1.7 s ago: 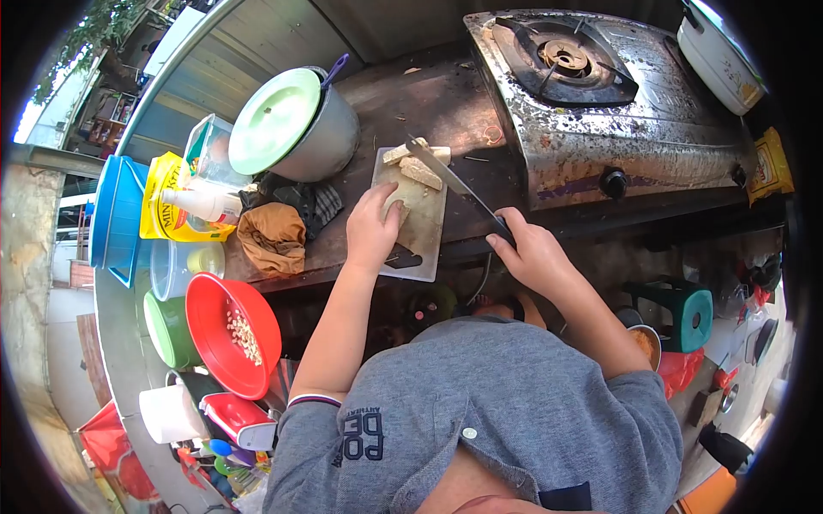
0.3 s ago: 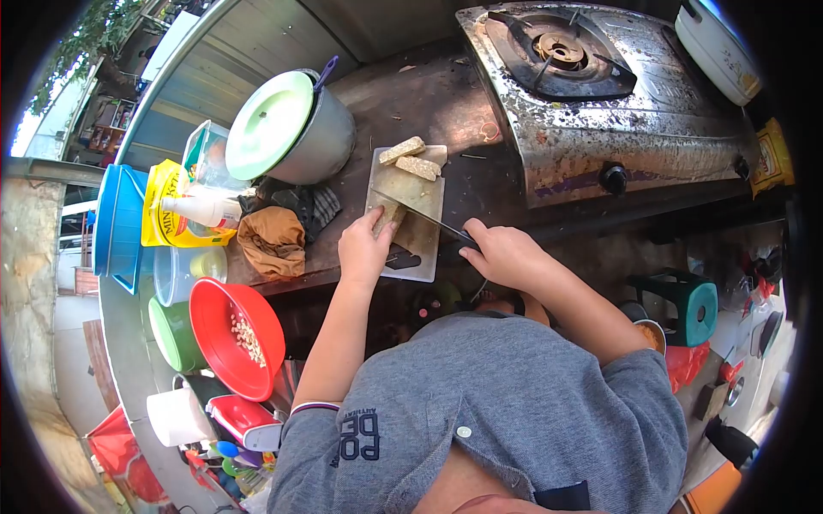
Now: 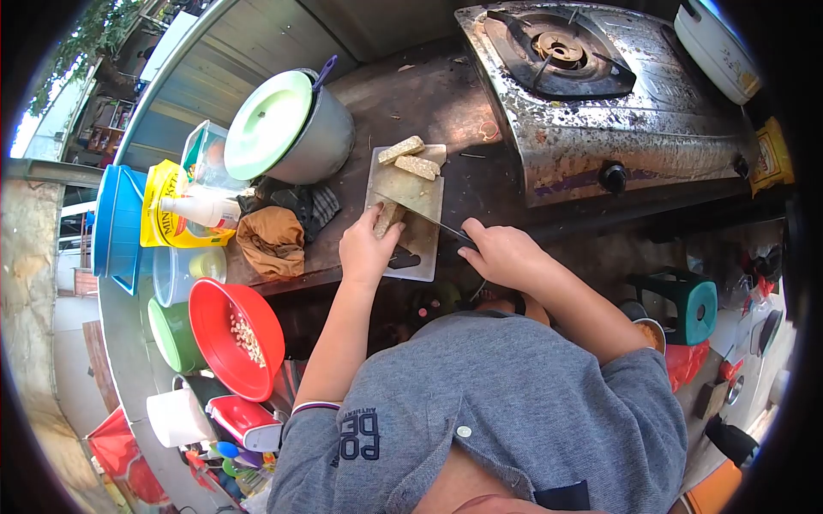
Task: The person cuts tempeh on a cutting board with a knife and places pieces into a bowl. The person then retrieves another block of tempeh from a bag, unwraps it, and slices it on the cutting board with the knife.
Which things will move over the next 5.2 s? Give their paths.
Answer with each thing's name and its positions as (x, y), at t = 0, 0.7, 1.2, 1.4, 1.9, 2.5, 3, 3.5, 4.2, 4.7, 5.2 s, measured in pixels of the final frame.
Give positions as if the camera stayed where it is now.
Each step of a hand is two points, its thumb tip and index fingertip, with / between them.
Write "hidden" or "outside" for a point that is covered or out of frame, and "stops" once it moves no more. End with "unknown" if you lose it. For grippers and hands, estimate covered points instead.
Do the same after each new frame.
steel cleaver with black handle: (424, 218) (416, 220) (422, 226) (426, 219) (412, 226) (409, 227) (404, 231) (416, 224) stops
left hand: (398, 225)/(381, 208) (390, 227)/(386, 212) (390, 226)/(388, 213) (390, 226)/(388, 213) (387, 230)/(384, 217) (386, 235)/(378, 221) (386, 234)/(379, 223) (388, 240)/(379, 222) (388, 230)/(381, 219) (384, 231)/(380, 222) (380, 232)/(376, 224)

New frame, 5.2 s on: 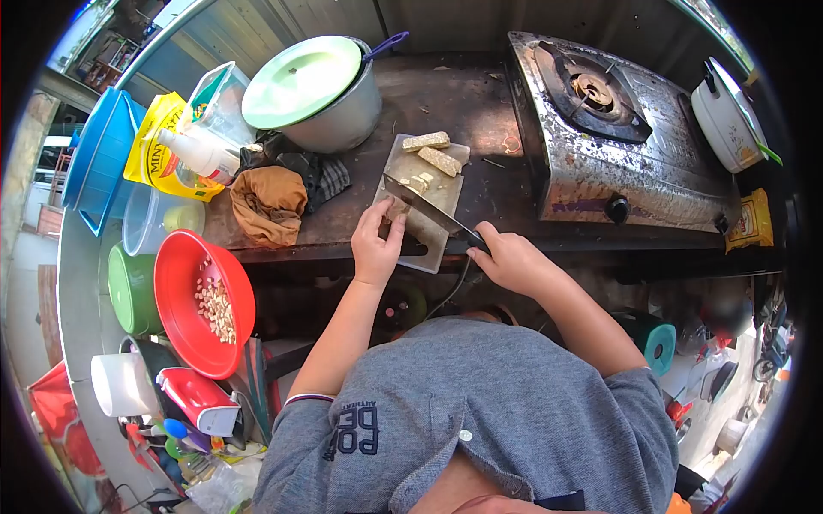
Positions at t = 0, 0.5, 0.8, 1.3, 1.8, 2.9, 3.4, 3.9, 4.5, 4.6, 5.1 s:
steel cleaver with black handle: (435, 213) (428, 225) (431, 216) (429, 229) (423, 228) (486, 227) (471, 208) (461, 209) (441, 212) (433, 211) (215, 296)
bunch of pale tempeh strips: (410, 188) (410, 193) (411, 188) (409, 194) (407, 195) (412, 189) (418, 182) (418, 177) (409, 172) (398, 169) (195, 280)
left hand: (397, 215)/(394, 205) (397, 218)/(396, 210) (393, 220)/(385, 209) (394, 221)/(390, 215) (394, 220)/(389, 216) (405, 205)/(402, 181) (431, 185)/(416, 162) (436, 176)/(418, 156) (419, 167)/(409, 151) (408, 162)/(397, 147) (180, 274)/(167, 270)
right hand: (472, 251)/(485, 239) (467, 262)/(482, 253) (470, 258)/(486, 248) (466, 266)/(480, 256) (465, 269)/(480, 257) (514, 265)/(510, 271) (487, 243)/(490, 251) (471, 242)/(471, 247) (447, 242)/(443, 249) (442, 242)/(440, 251) (238, 316)/(254, 310)

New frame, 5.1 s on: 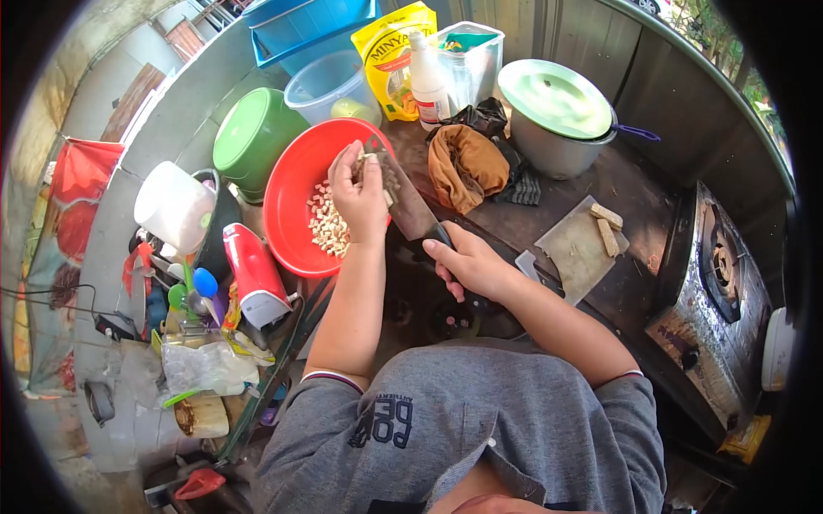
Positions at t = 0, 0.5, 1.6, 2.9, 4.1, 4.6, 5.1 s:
steel cleaver with black handle: (408, 206) (406, 193) (647, 318) (625, 284) (615, 276) (615, 274) (607, 282)
bunch of pale tempeh strips: (368, 175) (351, 211) stops
bunch of pale tempeh strips: (607, 226) (607, 226) (620, 223) (580, 253) stops
left hand: (369, 159)/(355, 144) (315, 189)/(319, 189) (610, 229)/(615, 220) (579, 265)/(589, 238) (580, 267)/(580, 241) (578, 268)/(581, 241) (585, 261)/(586, 252)
right hand: (423, 240)/(431, 246) (426, 237)/(437, 246) (635, 365)/(629, 357) (620, 329)/(621, 332) (613, 319)/(620, 316) (612, 323)/(621, 321) (609, 334)/(617, 332)

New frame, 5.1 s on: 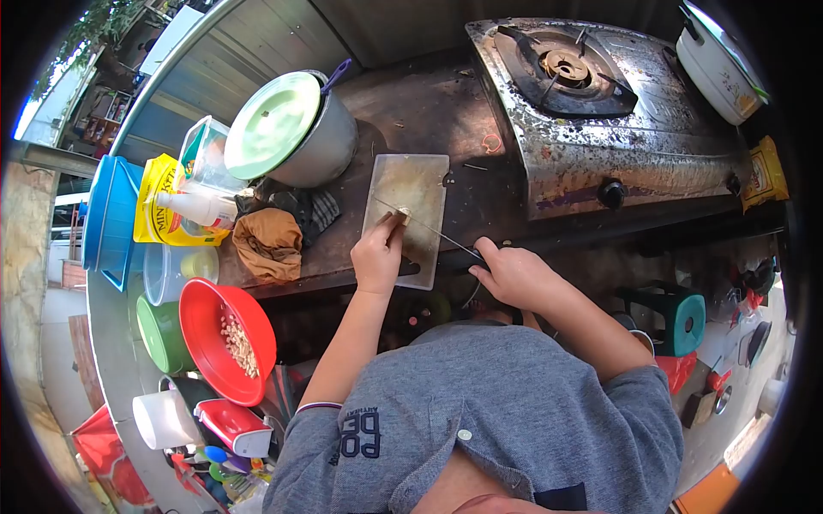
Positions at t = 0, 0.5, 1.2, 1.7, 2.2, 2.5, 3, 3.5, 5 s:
steel cleaver with black handle: (430, 229) (429, 232) (424, 231) (427, 227) (424, 239) (426, 233) (423, 245) (414, 242) (412, 250)
left hand: (401, 226)/(396, 218) (400, 226)/(397, 217) (396, 231)/(393, 221) (391, 231)/(388, 220) (393, 235)/(389, 227) (389, 236)/(384, 226) (389, 243)/(386, 233) (387, 245)/(382, 237) (384, 240)/(380, 241)
right hand: (475, 270)/(489, 257) (471, 267)/(484, 256) (470, 268)/(484, 254) (468, 263)/(481, 250) (465, 273)/(480, 262) (465, 267)/(478, 253) (463, 278)/(479, 265) (463, 280)/(479, 265) (460, 285)/(476, 270)

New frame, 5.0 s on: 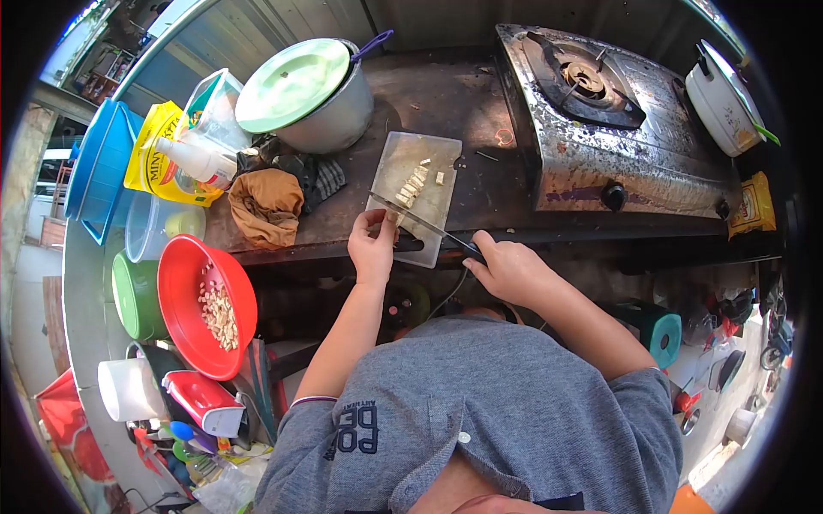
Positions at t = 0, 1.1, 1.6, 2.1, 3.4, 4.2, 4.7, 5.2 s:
steel cleaver with black handle: (424, 222) (423, 228) (435, 221) (474, 173) (465, 181) (429, 214) (315, 237) (225, 277)
bunch of pale tempeh strips: (409, 191) (411, 190) (415, 179) (416, 179) (416, 179) (406, 177) (256, 216) (204, 324)
left hand: (392, 212)/(386, 214) (391, 215)/(385, 217) (388, 211)/(384, 211) (397, 197)/(397, 186) (405, 193)/(399, 181) (419, 171)/(406, 153) (263, 203)/(246, 192) (165, 328)/(167, 318)
right hand: (469, 262)/(485, 250) (466, 269)/(482, 256) (470, 256)/(485, 257) (496, 206)/(496, 217) (488, 211)/(491, 218) (446, 235)/(447, 240) (315, 277)/(326, 274) (231, 328)/(230, 306)

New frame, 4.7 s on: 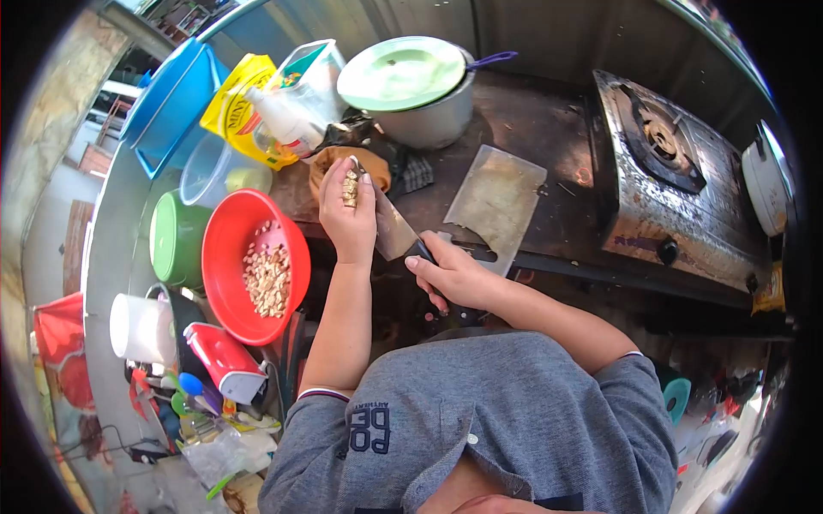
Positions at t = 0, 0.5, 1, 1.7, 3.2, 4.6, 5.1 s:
steel cleaver with black handle: (390, 226) (283, 243) (431, 222) (485, 231) (502, 171) hidden hidden
bunch of pale tempeh strips: (350, 189) (252, 283) (255, 276) (262, 280) (268, 271) hidden hidden
left hand: (365, 178)/(351, 162) (207, 278)/(211, 268) (279, 276)/(273, 262) (259, 269)/(260, 260) (420, 345)/(424, 323) (561, 496)/(557, 484) (612, 504)/(612, 496)
right hand: (408, 262)/(415, 263) (293, 293)/(297, 271) (396, 302)/(402, 288) (451, 314)/(453, 306) (497, 458)/(504, 453) outside outside

